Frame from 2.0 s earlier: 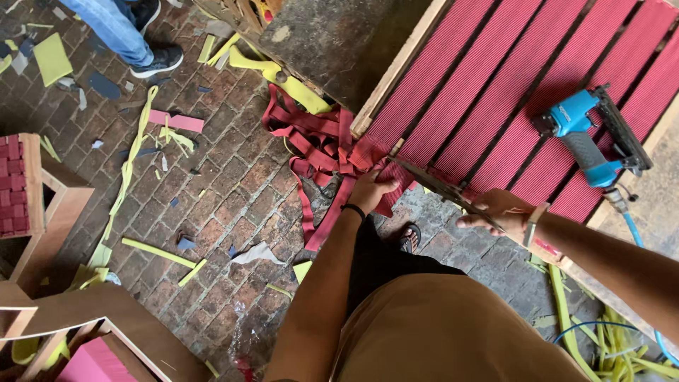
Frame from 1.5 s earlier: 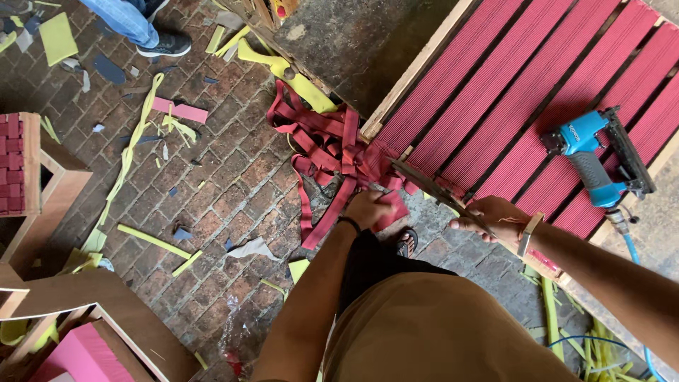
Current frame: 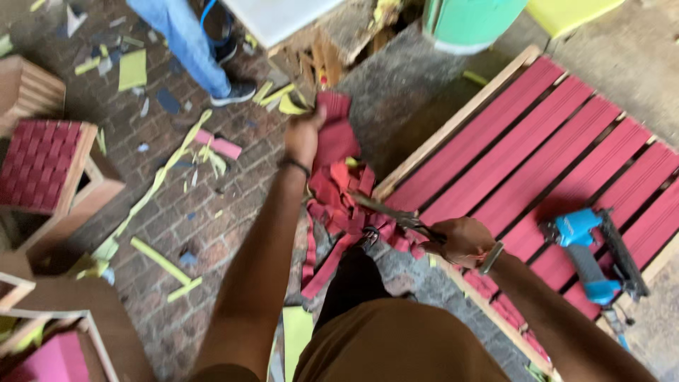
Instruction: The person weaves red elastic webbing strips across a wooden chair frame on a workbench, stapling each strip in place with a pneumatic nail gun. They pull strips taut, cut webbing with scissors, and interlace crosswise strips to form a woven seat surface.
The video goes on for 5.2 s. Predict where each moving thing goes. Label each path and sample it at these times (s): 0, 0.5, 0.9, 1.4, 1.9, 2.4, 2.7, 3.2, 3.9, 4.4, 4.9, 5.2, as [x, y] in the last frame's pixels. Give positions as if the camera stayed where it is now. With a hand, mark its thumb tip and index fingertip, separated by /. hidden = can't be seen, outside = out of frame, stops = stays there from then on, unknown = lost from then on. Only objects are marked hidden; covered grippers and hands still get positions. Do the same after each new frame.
brass-handled scissors: [401, 216] [403, 101] stops
blue pneumatic nail gun: [590, 253] [590, 253] [590, 253] [580, 260] [440, 311] [422, 288] [423, 287] [406, 271] [396, 273] [401, 265] [391, 243] [391, 246]
red webbing strip: [333, 138] [400, 47] [400, 81] [363, 101] stops
red webbing strip: [339, 146] [399, 71] [391, 105] [380, 117] stops
left hand: [324, 107]/[320, 119] outside [410, 43]/[401, 21] [446, 235]/[451, 232] [414, 237]/[415, 231] [417, 237]/[420, 231] [416, 240]/[420, 235] [402, 217]/[410, 213] [394, 222]/[397, 214] [397, 214]/[399, 210] [400, 176]/[403, 183] [397, 182]/[411, 175]
right hand: [424, 249]/[433, 241] [420, 137]/[431, 128] [468, 160]/[475, 150] [535, 249]/[593, 238] [419, 298]/[414, 314] [406, 276]/[399, 297] [410, 275]/[406, 296] [396, 259]/[398, 281] [385, 256]/[382, 264] [388, 250]/[388, 269] [375, 234]/[370, 255] [375, 235]/[369, 256]

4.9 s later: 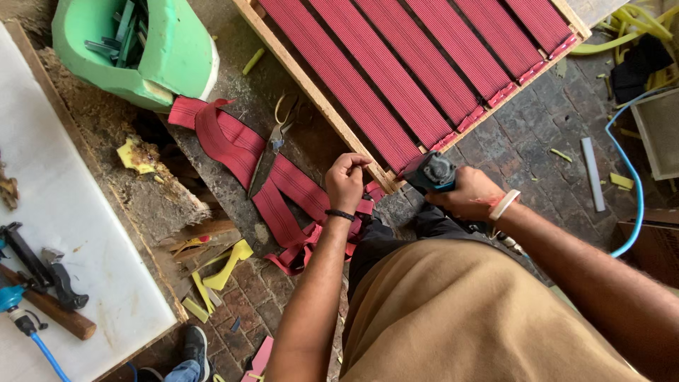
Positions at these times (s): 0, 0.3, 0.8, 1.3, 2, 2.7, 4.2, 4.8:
blue pneumatic nail gun: [439, 180] [445, 181] [526, 175] [535, 141] [555, 68] outside hidden hidden
wooden seat frame with red webbing: [414, 58] [414, 58] [427, 18] outside outside outside outside outside
red webbing strip: [265, 198] [265, 198] [265, 198] [265, 198] [265, 198] [265, 198] [278, 206] [318, 326]
left hand: [357, 162]/[368, 160] [356, 165]/[349, 149] [463, 163]/[461, 164] [437, 92]/[421, 72] [467, 99]/[440, 102] [440, 134]/[433, 123] [303, 219]/[276, 245] [271, 335]/[267, 336]
right hand: [430, 198]/[449, 204] [434, 198]/[454, 206] [503, 176]/[515, 198] [519, 143]/[525, 159] [550, 79]/[561, 77] outside [340, 205]/[332, 202] [385, 177]/[378, 181]

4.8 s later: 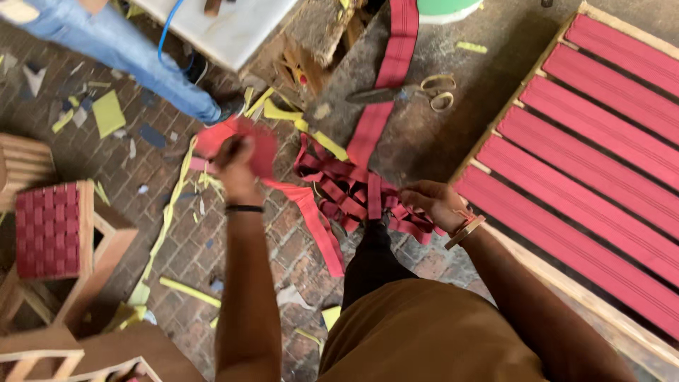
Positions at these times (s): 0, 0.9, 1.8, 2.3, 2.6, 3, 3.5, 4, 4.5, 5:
red webbing strip: [265, 164] outside [621, 351] [620, 338] outside [641, 325] [640, 330] outside [672, 279] outside
left hand: [247, 140]/[245, 137] [539, 344]/[549, 326] [639, 323]/[606, 311] [589, 304]/[588, 293] [653, 264]/[657, 264] [634, 222]/[638, 227] [623, 220]/[615, 215] outside [659, 167]/[655, 171] outside
right hand: [405, 194]/[400, 193] outside [604, 332]/[597, 329] [611, 338]/[606, 337] [638, 313]/[665, 291] [620, 254]/[641, 258] [629, 262]/[646, 257] [657, 201]/outside [654, 199]/outside outside

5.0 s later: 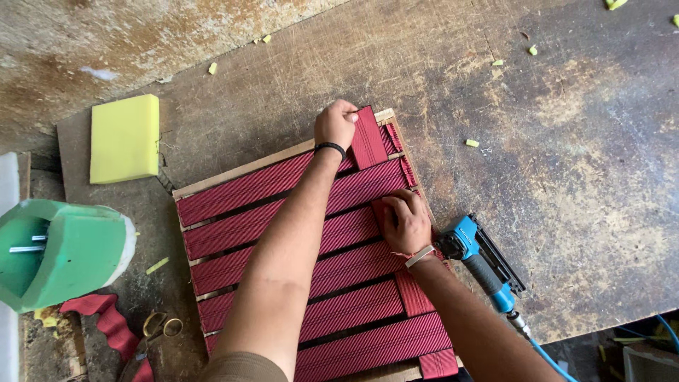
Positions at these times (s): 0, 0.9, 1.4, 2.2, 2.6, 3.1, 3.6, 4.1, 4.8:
blue pneumatic nail gun: [481, 260] [483, 261] [484, 261] [393, 123] [391, 125] [373, 132] [439, 150] [482, 205] hidden
red webbing strip: [398, 249] [399, 221] [403, 222] [411, 221] [415, 221] [408, 209] stops
red webbing strip: [115, 327] [115, 327] [115, 327] [115, 327] [115, 327] [115, 327] [115, 327] [115, 327] [175, 305]
left hand: [352, 113]/[354, 110] [363, 132]/[362, 129] [363, 122]/[368, 125] [370, 120]/[368, 115] [374, 123]/[368, 121] [338, 107]/[340, 100] [339, 116]/[332, 99] [355, 299]/[335, 268] [206, 374]/[172, 372]
right hand: [387, 208]/[386, 199] [370, 133]/[373, 120] [474, 280]/[507, 256] [398, 142]/[406, 148] [395, 147]/[399, 150] [375, 152]/[383, 157] [431, 170]/[441, 157] [442, 200]/[448, 181] [259, 375]/[260, 354]

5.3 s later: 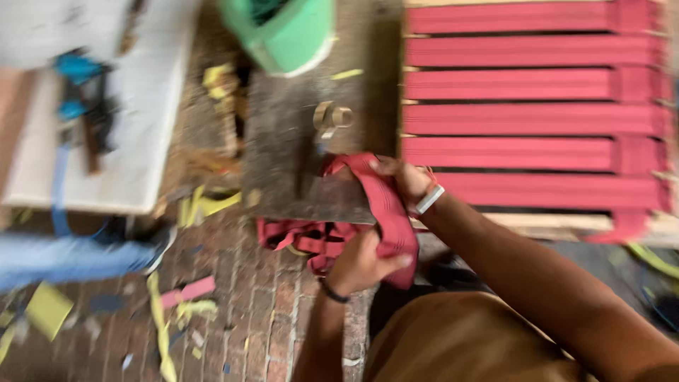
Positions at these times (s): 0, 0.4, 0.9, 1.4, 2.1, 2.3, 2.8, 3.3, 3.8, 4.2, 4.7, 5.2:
red webbing strip: [384, 207] [549, 193] outside [562, 221] [532, 222] [530, 222] [543, 186] [520, 217] [524, 223] [523, 215] [519, 157] [512, 164]
left hand: [410, 259]/[395, 233] [471, 285]/[467, 267] outside [535, 194]/[532, 187] [542, 156]/[532, 154] [529, 164]/[531, 167] [558, 104]/[555, 104] [507, 109]/[515, 113] [512, 112]/[513, 113] [512, 99]/[503, 104] [538, 35]/[539, 32] [525, 40]/[516, 45]
right hand: [371, 160]/[357, 167] [614, 138]/[597, 125] outside [579, 209]/[569, 191] [540, 193]/[545, 173] [545, 190]/[546, 173] [535, 167]/[560, 128] [519, 137]/[544, 118] [517, 146]/[537, 125] [521, 150]/[537, 122] [536, 88]/[566, 47] [525, 86]/[545, 53]

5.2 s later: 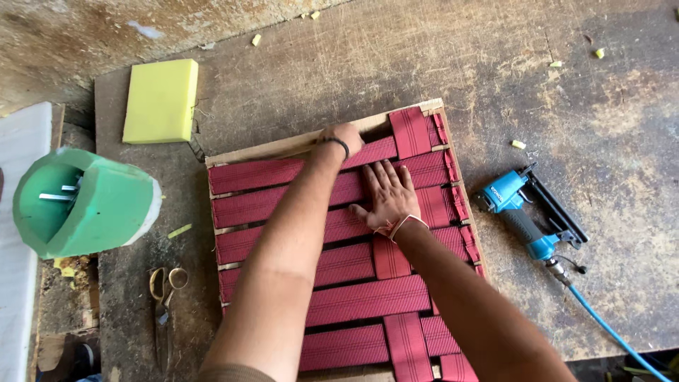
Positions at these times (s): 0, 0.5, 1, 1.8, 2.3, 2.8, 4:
blue pneumatic nail gun: [527, 213] [527, 213] [527, 213] [527, 213] [527, 200] [404, 120] [376, 130]
left hand: [361, 141]/[360, 142] [359, 135]/[356, 137] [361, 127]/[358, 124] [372, 130]/[368, 125] [373, 123]/[370, 125] [380, 123]/[377, 123] [346, 123]/[340, 100]
right hand: [351, 206]/[370, 163] [371, 205]/[378, 178] [393, 162]/[390, 152] [450, 160]/[453, 147] [514, 226]/[531, 189] [402, 138]/[409, 147] [377, 144]/[384, 151]

